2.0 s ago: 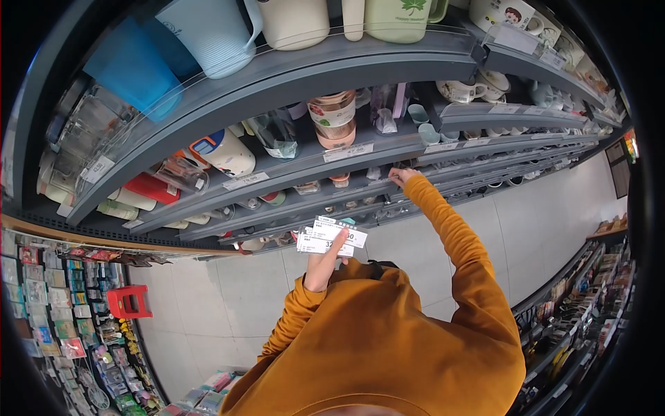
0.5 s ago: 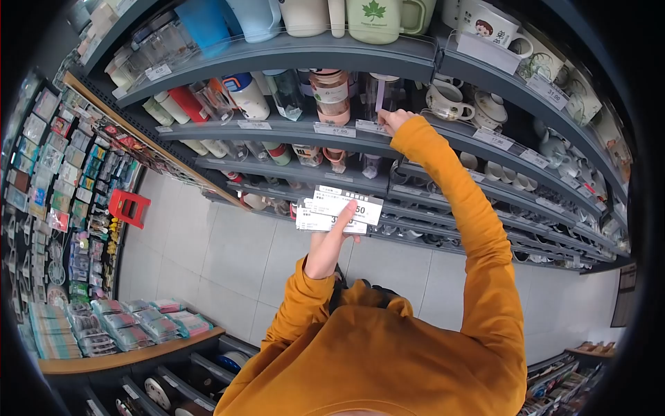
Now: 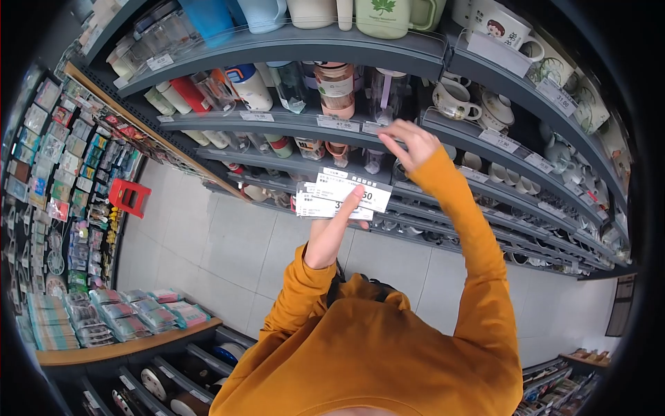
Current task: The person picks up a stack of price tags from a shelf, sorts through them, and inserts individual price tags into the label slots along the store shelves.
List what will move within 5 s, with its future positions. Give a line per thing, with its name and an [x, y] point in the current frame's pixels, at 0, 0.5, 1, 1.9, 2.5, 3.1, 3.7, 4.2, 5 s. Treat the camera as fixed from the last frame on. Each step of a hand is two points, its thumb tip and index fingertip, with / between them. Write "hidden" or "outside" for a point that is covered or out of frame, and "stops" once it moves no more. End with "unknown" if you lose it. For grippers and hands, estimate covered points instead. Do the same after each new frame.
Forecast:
stack of white price tags: [337, 202] [348, 202] [299, 204] [207, 162] [223, 157] [247, 180] [221, 207] [214, 205] [224, 200]
white 4.50 price tag: [353, 190] [369, 187] [294, 28] [254, 26] [252, 34] stops
white 32.50 price tag: hidden [349, 202] [306, 198] [227, 152] [249, 141] [272, 155] [289, 105] [291, 108] [292, 119]
white 39.50 price tag: hidden hidden hidden hidden hidden [251, 180] [224, 202] [217, 199] [229, 195]
left hand: [357, 190]/[361, 188] [369, 201]/[375, 185] [309, 204]/[323, 180] [211, 158]/[231, 146] [232, 148]/[252, 136] [254, 177]/[273, 159] [225, 205]/[239, 200] [218, 202]/[230, 198] [230, 197]/[242, 191]
right hand: [390, 139]/[390, 134] [395, 186]/[397, 182] [330, 29]/[328, 19] [258, 17]/[259, 13] [236, 121]/[232, 111] [279, 147]/[277, 134] [297, 103]/[299, 99] [298, 106]/[299, 103] [267, 131]/[269, 124]

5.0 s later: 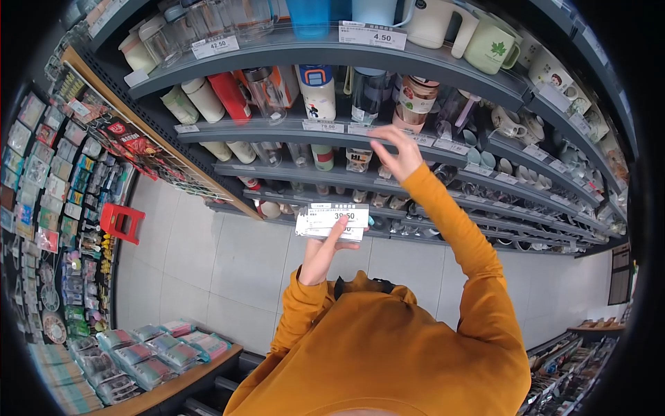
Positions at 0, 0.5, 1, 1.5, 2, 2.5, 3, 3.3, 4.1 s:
stack of white price tags: [331, 223] [339, 225] [333, 231] [324, 238] [336, 250] [286, 238] [245, 229] [238, 218] [221, 208]
white 39.50 price tag: [338, 216] [352, 212] [349, 212] [341, 218] [350, 228] [312, 176] [297, 167] [297, 166] [291, 172]
white 53.80 price tag: hidden hidden hidden hidden [339, 247] [288, 236] [248, 228] [241, 216] [231, 198]
left hand: [344, 219]/[350, 211] [358, 221]/[363, 210] [344, 223]/[353, 211] [335, 229]/[344, 218] [342, 250]/[348, 235] [290, 238]/[296, 233] [248, 228]/[255, 226] [241, 217]/[248, 214] [229, 200]/[238, 194]
right hand: [376, 145]/[374, 137] [373, 207]/[371, 195] [373, 206]/[370, 198] [364, 214]/[361, 205] [366, 230]/[363, 214] [323, 178]/[322, 169] [308, 168]/[310, 167] [308, 168]/[310, 167] [265, 175]/[263, 178]

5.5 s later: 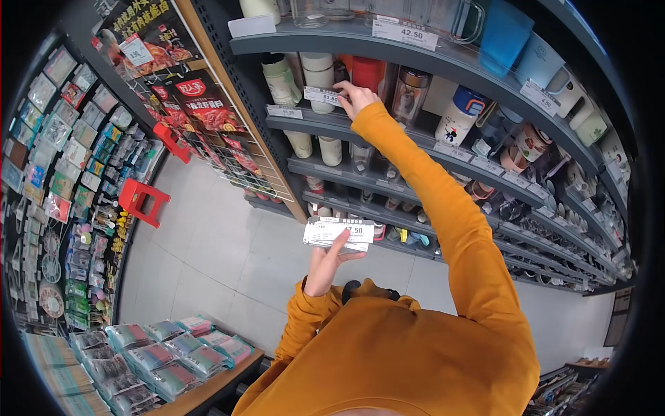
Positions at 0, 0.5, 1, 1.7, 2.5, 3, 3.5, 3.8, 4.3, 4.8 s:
stack of white price tags: [339, 234] [314, 228] [325, 215] [350, 226] [381, 240] [365, 235] [330, 222] [323, 218] [320, 227] [314, 224]
white 53.80 price tag: [323, 97] [314, 115] [320, 117] stops
white 47.50 price tag: [343, 231] [319, 222] [342, 202] [368, 205] [402, 227] [384, 224] [349, 206] [338, 140] [305, 9] outside
left hand: [344, 233]/[349, 226] [316, 227]/[324, 218] [337, 206]/[344, 199] unknown
right hand: [339, 99]/[337, 90] [330, 113]/[329, 108] [368, 194]/[361, 189] [412, 189]/[393, 192] [439, 215]/[423, 214] [407, 228]/[404, 211] [368, 208]/[361, 192] [369, 140]/[359, 121] [330, 1]/outside outside

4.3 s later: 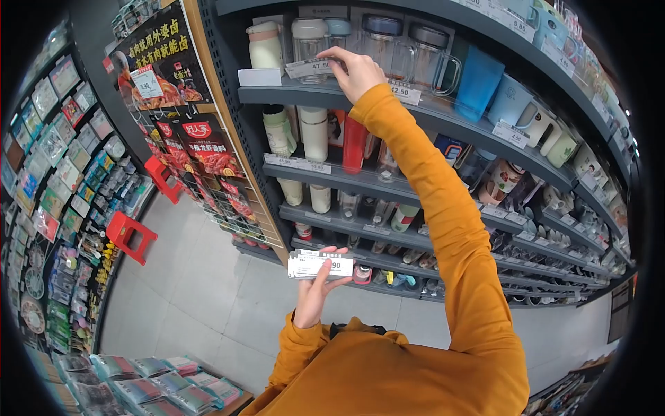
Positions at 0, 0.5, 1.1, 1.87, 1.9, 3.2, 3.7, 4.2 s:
stack of white price tags: [320, 265] [314, 263] [305, 264] [295, 243] [296, 243] [284, 249] [285, 247] [317, 270]
white 47.50 price tag: [311, 68] [310, 56] [274, 61] [264, 66] [264, 67] [252, 71] [252, 76] [262, 78]
left hand: [328, 261]/[333, 248] [320, 259]/[326, 246] [312, 259]/[317, 246] [301, 238]/[309, 223] [301, 237]/[309, 222] [291, 244]/[295, 227] [291, 242]/[297, 225] [320, 266]/[329, 258]
right hand: [333, 62]/[324, 56] [328, 55]/[322, 45] [292, 58]/[288, 50] [280, 58]/[280, 51] [280, 58]/[280, 51] [259, 63]/[263, 59] [263, 68]/[264, 65] [325, 238]/[322, 232]

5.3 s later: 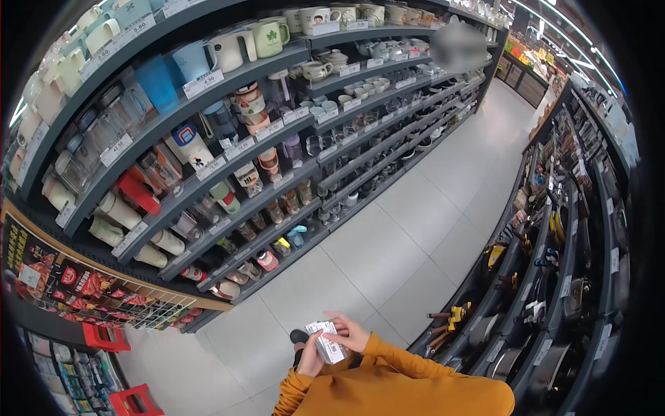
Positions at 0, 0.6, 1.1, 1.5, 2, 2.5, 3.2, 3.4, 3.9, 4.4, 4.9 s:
stack of white price tags: [326, 342] [289, 337] [287, 341] [289, 342] [288, 340] [302, 325] [310, 327] [310, 326] [315, 329] [318, 334] [322, 331]
left hand: [320, 330]/[335, 326] [278, 336]/[285, 324] [279, 336]/[288, 326] [283, 336]/[292, 325] [283, 332]/[292, 325] [300, 326]/[302, 318] [311, 326]/[310, 317] [308, 324]/[307, 317] [309, 327]/[311, 321] [307, 328]/[313, 323] [319, 327]/[321, 322]
right hand: [329, 334]/[325, 317] [307, 318]/[307, 318] [299, 327]/[302, 326] [299, 330]/[301, 329] [298, 330]/[300, 328] [319, 308]/[321, 307] [324, 318]/[325, 314] [325, 317]/[325, 312] [332, 318]/[334, 314] [333, 323]/[332, 319] [337, 318]/[336, 313]

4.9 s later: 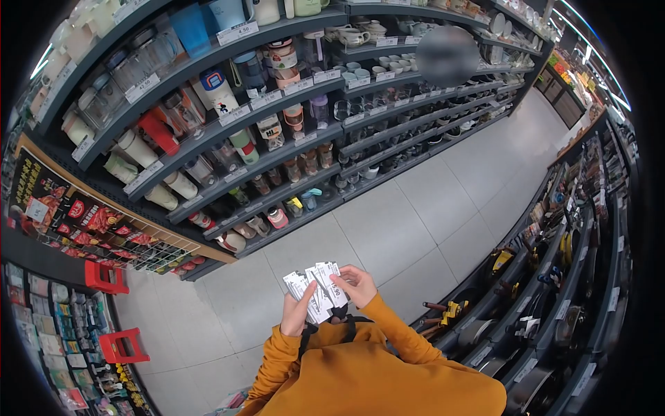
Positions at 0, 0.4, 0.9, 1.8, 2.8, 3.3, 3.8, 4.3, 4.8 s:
stack of white price tags: [316, 290] [320, 286] [322, 281] [310, 284] [212, 264] [193, 253] [187, 248] [186, 248] [161, 227]
left hand: [313, 284]/[317, 280] [321, 284]/[322, 278] [326, 282]/[325, 273] [308, 276]/[311, 271] [209, 253]/[215, 252] [186, 249]/[192, 245] [179, 248]/[187, 245] [179, 244]/[187, 242] [160, 225]/[166, 220]
right hand: [333, 279]/[333, 274] [339, 272]/[340, 268] [344, 268]/[344, 265] [325, 272]/[325, 271] [219, 259]/[222, 257] [203, 248]/[207, 246] [193, 240]/[197, 239] [192, 242]/[195, 240] [165, 212]/[170, 206]

